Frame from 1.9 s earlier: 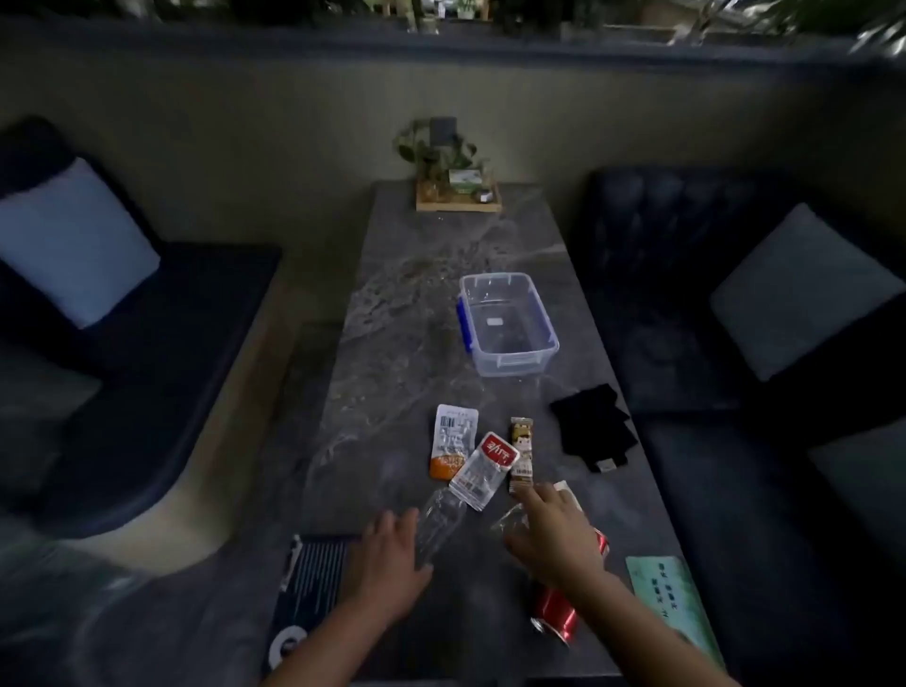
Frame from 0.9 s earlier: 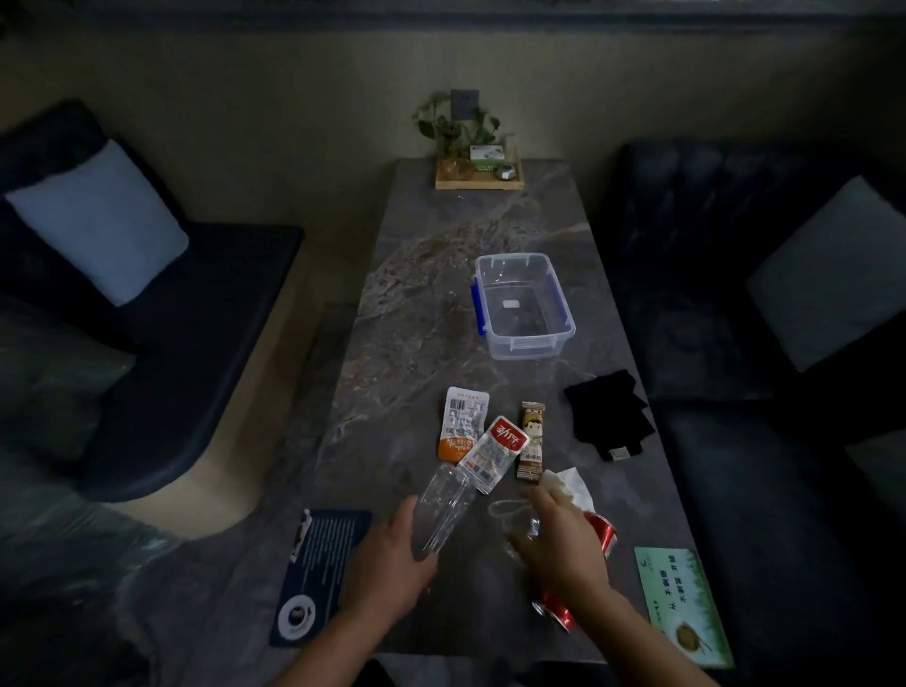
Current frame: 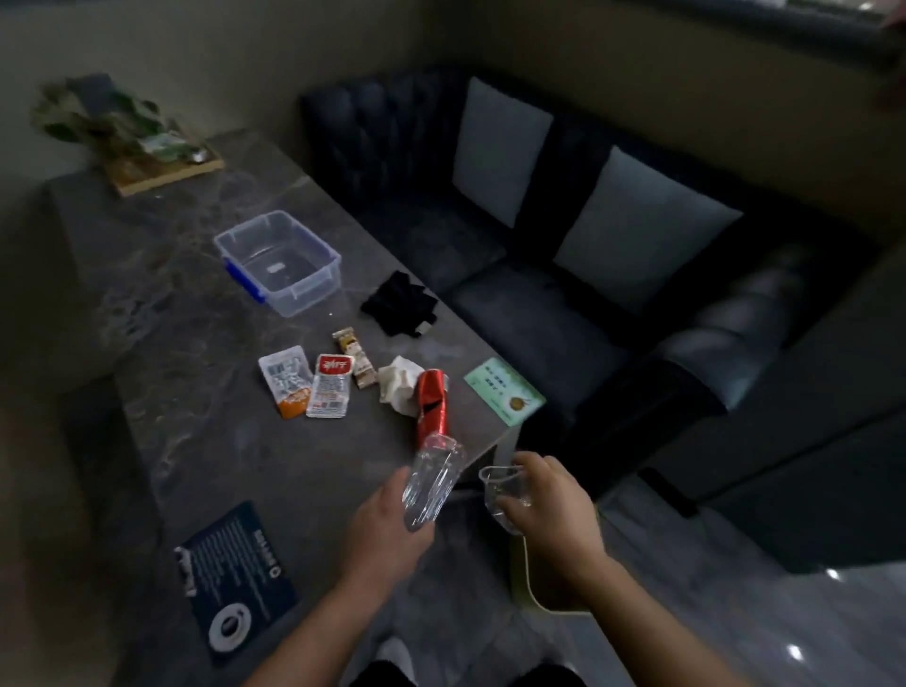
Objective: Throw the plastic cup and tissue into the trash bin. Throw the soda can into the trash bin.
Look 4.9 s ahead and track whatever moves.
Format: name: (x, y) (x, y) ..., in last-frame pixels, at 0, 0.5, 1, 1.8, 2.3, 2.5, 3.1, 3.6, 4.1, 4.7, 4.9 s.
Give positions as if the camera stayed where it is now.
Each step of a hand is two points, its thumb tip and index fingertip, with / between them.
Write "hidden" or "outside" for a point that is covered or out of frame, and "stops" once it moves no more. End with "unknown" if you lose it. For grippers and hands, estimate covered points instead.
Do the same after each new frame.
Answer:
clear plastic cup: (432, 482) (615, 505) (570, 518) (579, 519) (575, 514) stops
crumpled clear plastic cup: (504, 494) (638, 547) (591, 562) (571, 566) (568, 560) hidden hidden hidden hidden hidden hidden
left hand: (432, 522)/(414, 469) (590, 549)/(559, 496) (560, 557)/(540, 540) (561, 556)/(554, 534) (561, 559)/(553, 535) (558, 560)/(551, 535) (560, 558)/(549, 536) (564, 566)/(540, 538) (472, 517)/(447, 490) (392, 417)/(379, 385) (398, 401)/(392, 360)
right hand: (495, 497)/(507, 461) (637, 536)/(639, 506) (585, 552)/(595, 539) (571, 565)/(577, 551) (570, 573)/(574, 554) (568, 577)/(575, 555) (575, 573)/(580, 549) (577, 540)/(584, 517) (501, 488)/(501, 464) (408, 417)/(445, 395) (416, 421)/(448, 396)

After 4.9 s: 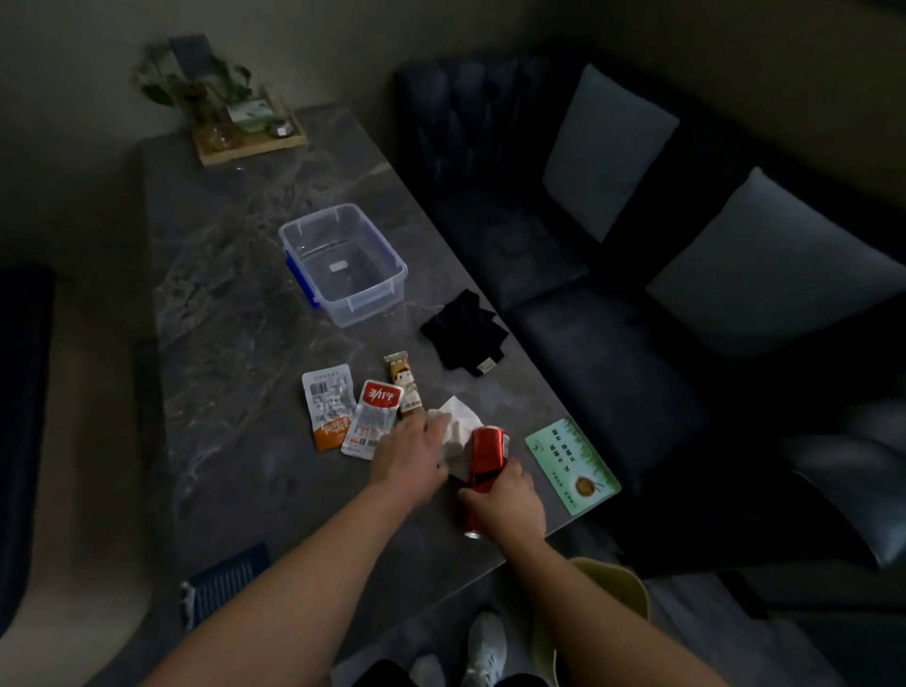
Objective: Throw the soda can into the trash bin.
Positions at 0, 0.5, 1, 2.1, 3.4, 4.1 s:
crumpled white tissue: (457, 429) (460, 444) (542, 505) (585, 632) (574, 606) (574, 606)
red soda can: (484, 473) (503, 488) (607, 553) (621, 663) (620, 622) hidden
left hand: (446, 462)/(446, 410) (454, 452)/(454, 446) (534, 521)/(531, 508) (596, 631)/(594, 620) (597, 654)/(593, 626) outside/(589, 648)
right hand: (463, 489)/(504, 461) (480, 505)/(511, 480) (573, 563)/(616, 548) (609, 673)/(629, 666) (614, 670)/(635, 653) outside/(643, 671)

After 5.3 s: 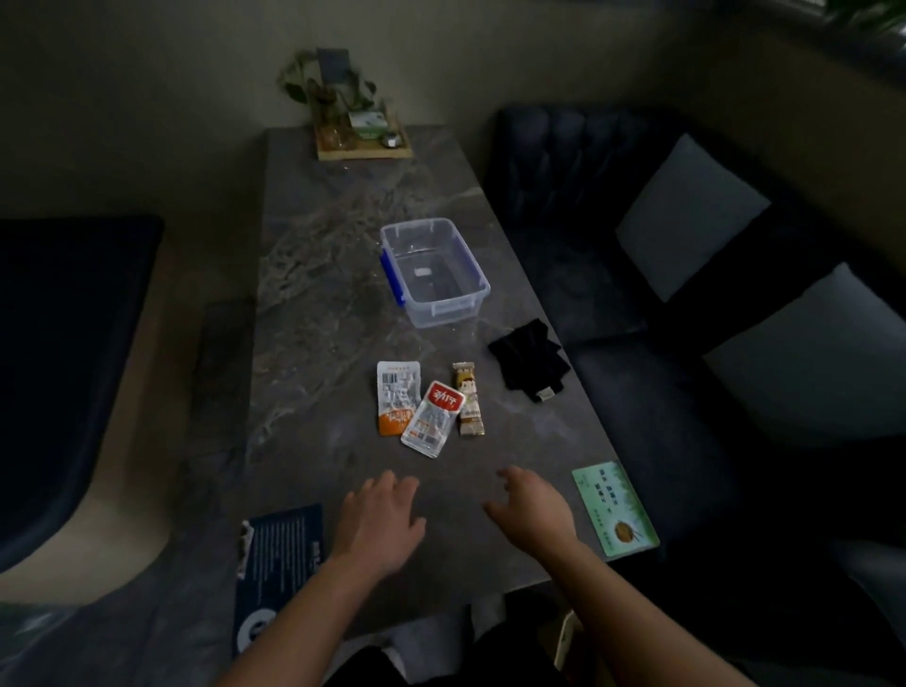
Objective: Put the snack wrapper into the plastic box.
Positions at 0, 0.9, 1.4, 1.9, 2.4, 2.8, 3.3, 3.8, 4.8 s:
red and white snack packet: (433, 418) (441, 414) (449, 430) (417, 348) (417, 280) (421, 292) stops
orange and white snack packet: (398, 397) (398, 397) (398, 397) (398, 397) (398, 397) (398, 397) (398, 397) (415, 385) (430, 275)
narrow gold snack wrapper: (467, 398) (467, 398) (478, 394) (481, 336) (457, 272) (442, 270) stops
left hand: (426, 512)/(416, 473) (455, 437)/(416, 410) (440, 417)/(437, 418) (404, 334)/(402, 334) (406, 262)/(405, 264) (394, 266)/(393, 258) (312, 420)/(299, 405) (376, 349)/(355, 327) (375, 352)/(356, 330)
right hand: (479, 499)/(494, 468) (477, 409)/(481, 406) (490, 408)/(492, 414) (487, 349)/(488, 352) (469, 282)/(466, 285) (458, 272)/(462, 275) (413, 385)/(424, 370) (439, 370)/(441, 368) (446, 269)/(447, 259)

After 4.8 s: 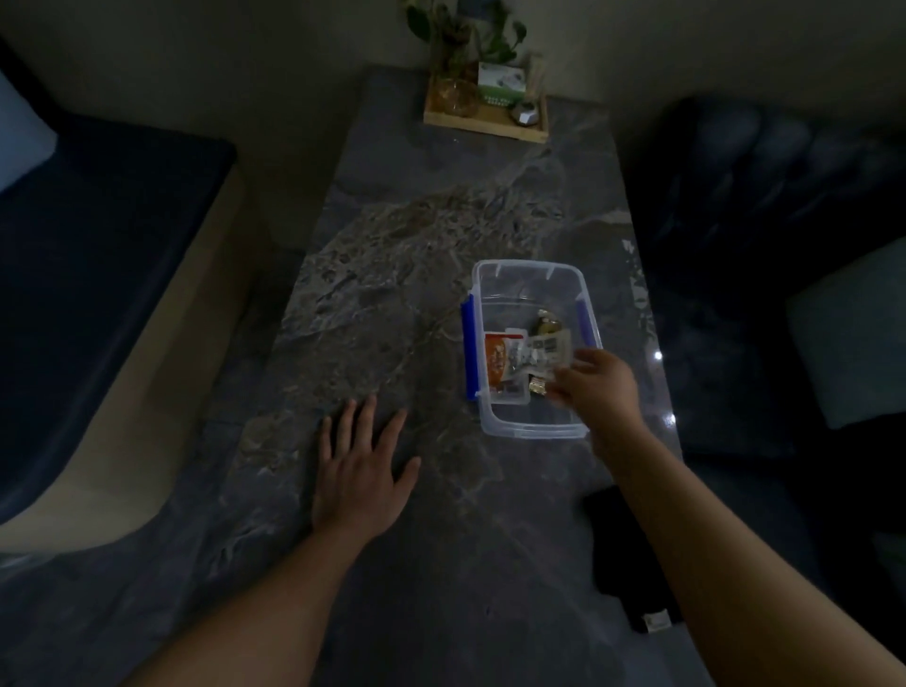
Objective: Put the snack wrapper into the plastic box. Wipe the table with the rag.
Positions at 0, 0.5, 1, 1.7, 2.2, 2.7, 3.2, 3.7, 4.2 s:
black rag: (630, 559) (638, 551) (641, 534) outside outside outside outside outside (409, 599)
left hand: (414, 458)/(397, 409) (416, 459)/(399, 411) (354, 596)/(335, 550) outside outside outside outside outside outside
right hand: (556, 368)/(564, 353) (627, 509)/(638, 485) (634, 532)/(638, 491) outside outside outside outside outside/(316, 686) (364, 593)/(394, 530)

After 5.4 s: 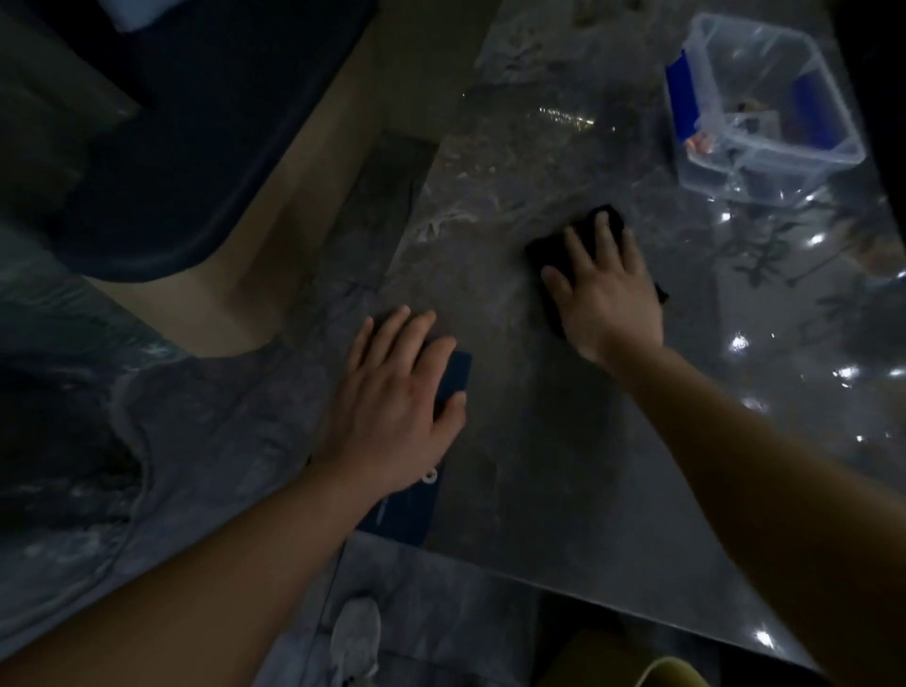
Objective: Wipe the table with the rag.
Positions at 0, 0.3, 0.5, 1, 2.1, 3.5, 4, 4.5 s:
black rag: (590, 269) (616, 380) (535, 468) (659, 497) (827, 506) (839, 350) (867, 324) (837, 270)
left hand: (461, 393)/(447, 346) (450, 381)/(443, 344) (452, 384)/(444, 345) (450, 381)/(441, 340) (673, 425)/(669, 359) (659, 427)/(658, 367) (658, 431)/(656, 372) (666, 274)/(657, 229)
right hand: (552, 266)/(573, 229) (578, 392)/(588, 337) (486, 511)/(496, 436) (613, 527)/(621, 461) (779, 502)/(810, 450) (797, 336)/(821, 301) (836, 288)/(867, 274) (802, 237)/(842, 228)

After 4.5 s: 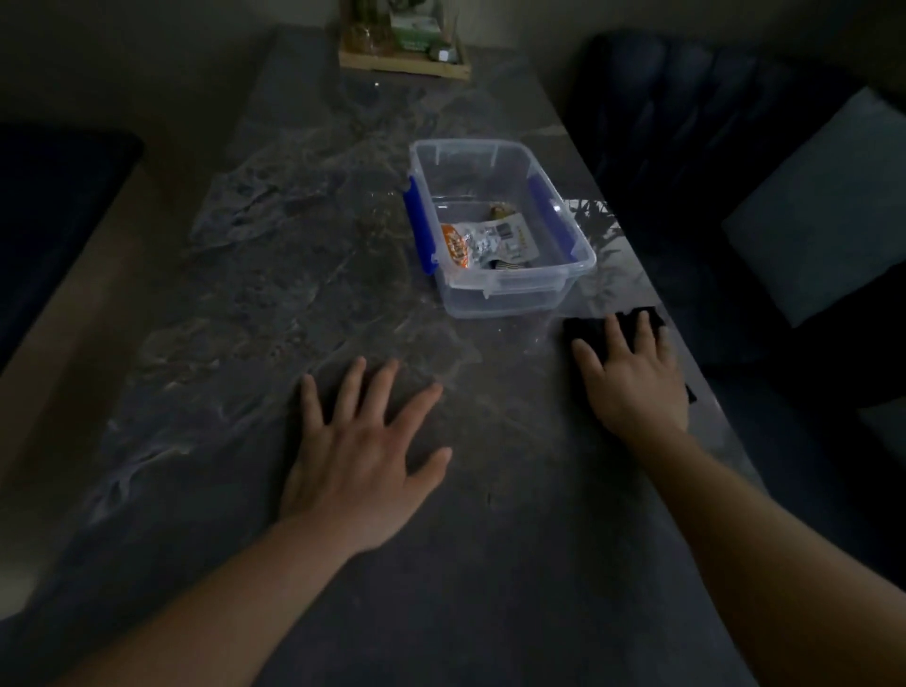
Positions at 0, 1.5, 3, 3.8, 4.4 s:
black rag: (623, 361) (589, 342) (682, 515) (520, 573) (667, 405)
left hand: (447, 446)/(432, 382) (444, 457)/(432, 395) (417, 484)/(420, 426) (345, 575)/(349, 504) (406, 493)/(384, 429)
right hand: (580, 340)/(614, 314) (617, 289)/(592, 304) (592, 518)/(592, 457) (441, 659)/(420, 577) (602, 423)/(587, 377)

